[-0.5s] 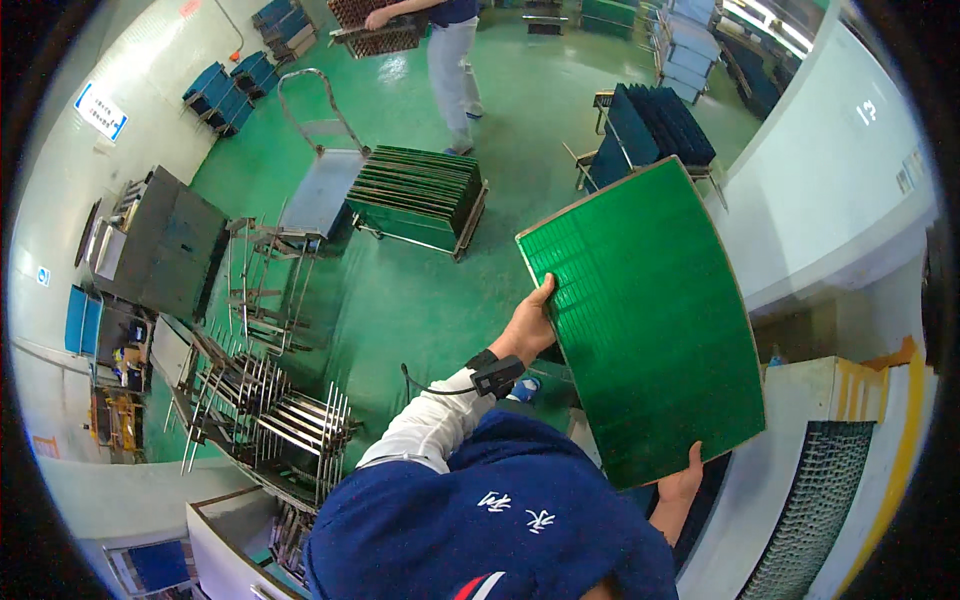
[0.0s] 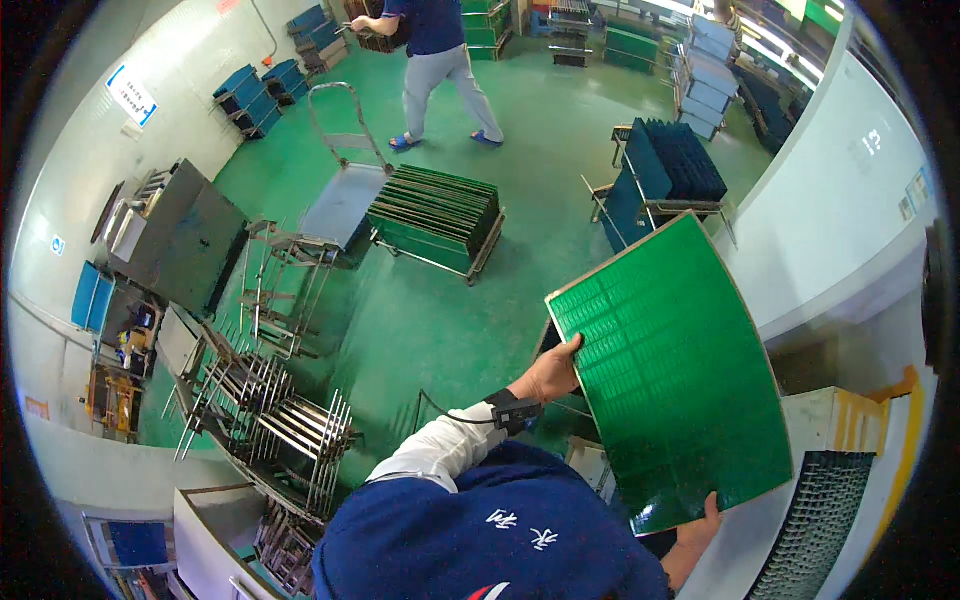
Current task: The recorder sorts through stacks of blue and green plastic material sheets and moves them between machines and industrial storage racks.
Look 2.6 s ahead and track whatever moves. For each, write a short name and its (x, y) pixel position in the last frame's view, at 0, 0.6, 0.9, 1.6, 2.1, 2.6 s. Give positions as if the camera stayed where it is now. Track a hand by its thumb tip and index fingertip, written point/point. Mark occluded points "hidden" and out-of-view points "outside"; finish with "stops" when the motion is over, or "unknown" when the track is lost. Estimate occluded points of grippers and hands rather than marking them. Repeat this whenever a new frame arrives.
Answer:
green circuit board panel: (675, 375) (641, 401) (615, 364) (538, 337) (534, 372) (526, 388)
left hand: (578, 334)/(601, 335) (503, 383)/(506, 390) (477, 346)/(479, 349) (464, 273)/(457, 275) (463, 278)/(454, 273) (459, 281)/(451, 267)
right hand: (713, 495)/(717, 478) (683, 471)/(696, 457) (661, 427)/(671, 419) (571, 352)/(577, 355) (565, 370)/(571, 383) (556, 383)/(573, 393)

